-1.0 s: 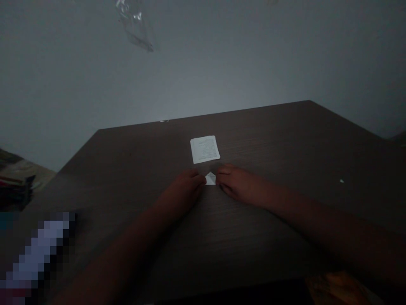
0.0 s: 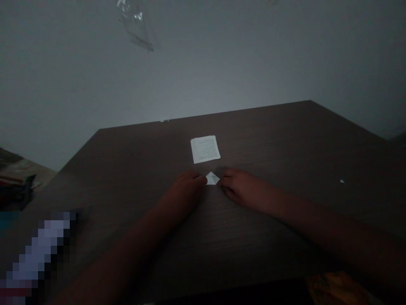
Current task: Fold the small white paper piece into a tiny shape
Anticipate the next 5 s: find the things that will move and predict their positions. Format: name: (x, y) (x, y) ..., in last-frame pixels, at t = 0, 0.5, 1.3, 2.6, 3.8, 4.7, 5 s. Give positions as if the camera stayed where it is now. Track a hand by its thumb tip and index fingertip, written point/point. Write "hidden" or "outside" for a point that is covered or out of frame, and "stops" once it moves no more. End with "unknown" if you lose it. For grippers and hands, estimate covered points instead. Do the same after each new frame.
small folded white paper: (212, 179) (212, 180) (212, 183) (213, 189) stops
left hand: (200, 185)/(203, 192) (206, 187)/(209, 189) (205, 190)/(216, 177) (208, 195)/(213, 190) stops

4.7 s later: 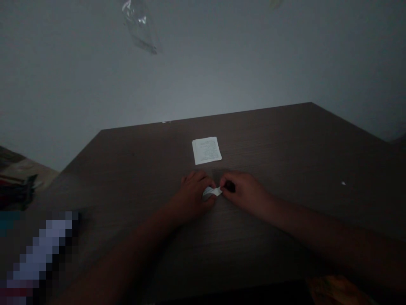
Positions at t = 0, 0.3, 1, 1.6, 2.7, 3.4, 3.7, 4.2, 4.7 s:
right hand: (222, 190)/(219, 190) (223, 191)/(220, 194) (223, 199)/(216, 206) (218, 195)/(215, 201) (216, 195)/(215, 196) stops

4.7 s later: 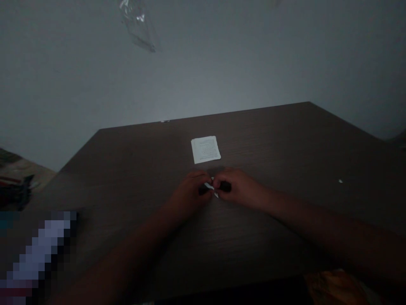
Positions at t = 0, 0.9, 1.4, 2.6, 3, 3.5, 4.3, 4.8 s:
small folded white paper: (212, 187) (211, 187) (211, 188) (212, 195) (213, 197) (216, 196) (216, 195) (215, 193)
left hand: (210, 192)/(216, 189) (209, 191)/(215, 187) (209, 191)/(215, 188) (205, 204)/(217, 194) (207, 198)/(215, 194) (209, 197)/(211, 198) (211, 203)/(220, 202) (211, 200)/(217, 199)
right hand: (215, 193)/(214, 192) (214, 195)/(213, 192) (214, 189)/(214, 190) (214, 200)/(206, 188) (212, 212)/(203, 191) (213, 211)/(205, 193) (218, 202)/(210, 198) (221, 197)/(221, 201)

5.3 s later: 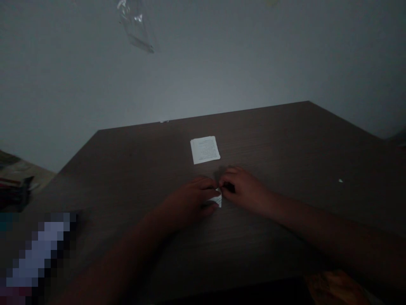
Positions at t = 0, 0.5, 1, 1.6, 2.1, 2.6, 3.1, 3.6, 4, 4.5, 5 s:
small folded white paper: (217, 199) (218, 199) (217, 198) (217, 198) (217, 199) (219, 199) (219, 200) (219, 199) (218, 193) (216, 195) (212, 190)
left hand: (213, 202)/(221, 198) (215, 203)/(221, 200) (213, 202)/(222, 193) (214, 202)/(221, 195) (214, 203)/(222, 195) (213, 204)/(219, 195) (213, 202)/(220, 197) (215, 205)/(220, 195) (204, 197)/(217, 200) (207, 199)/(217, 198) (207, 196)/(213, 190)
right hand: (220, 190)/(218, 191) (220, 188)/(219, 188) (222, 185)/(219, 188) (222, 189)/(220, 188) (222, 187)/(222, 189) (222, 188)/(222, 187) (222, 189)/(222, 186) (222, 183)/(222, 184) (222, 181)/(218, 184) (217, 193)/(214, 198) (218, 183)/(214, 178)

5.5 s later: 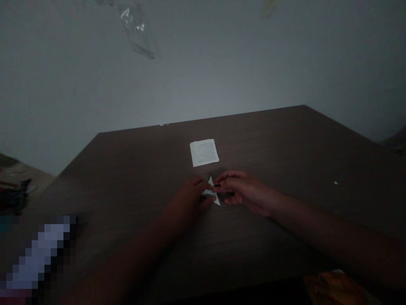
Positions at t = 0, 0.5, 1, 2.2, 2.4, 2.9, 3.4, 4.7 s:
small folded white paper: (212, 191) (212, 192) (209, 192) (209, 184) (209, 184) (211, 183) (212, 191) (215, 190)
left hand: (208, 197)/(214, 193) (213, 205)/(213, 195) (202, 200)/(210, 192) (205, 193)/(210, 182) (206, 192)/(210, 181) (212, 193)/(214, 181) (214, 192)/(213, 179) (214, 194)/(218, 186)
right hand: (213, 184)/(217, 182) (215, 186)/(216, 184) (215, 184)/(216, 182) (208, 192)/(211, 182) (209, 191)/(211, 182) (209, 190)/(211, 183) (208, 189)/(210, 182) (213, 189)/(221, 190)

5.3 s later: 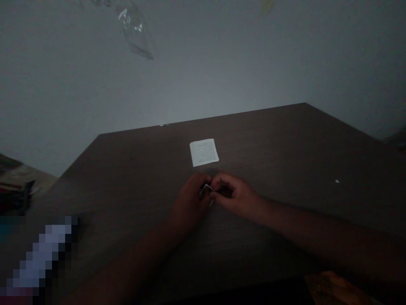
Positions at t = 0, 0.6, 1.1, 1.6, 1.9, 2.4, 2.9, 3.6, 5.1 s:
small folded white paper: (209, 191) (214, 187) (212, 184) (214, 180) (213, 183) (216, 191) (216, 196) stops
left hand: (209, 192)/(213, 189) (213, 187)/(215, 176) (209, 186)/(211, 181) (208, 184)/(209, 184) (207, 183)/(207, 184) (211, 192)/(212, 193) (210, 198)/(216, 195) (208, 197)/(211, 200) (205, 195)/(209, 197)
right hand: (209, 195)/(214, 193) (212, 183)/(215, 183) (213, 175)/(213, 175) (210, 187)/(215, 174) (212, 183)/(217, 179) (216, 187)/(216, 190) (218, 193)/(216, 198) (217, 202)/(216, 207) (221, 193)/(212, 198)

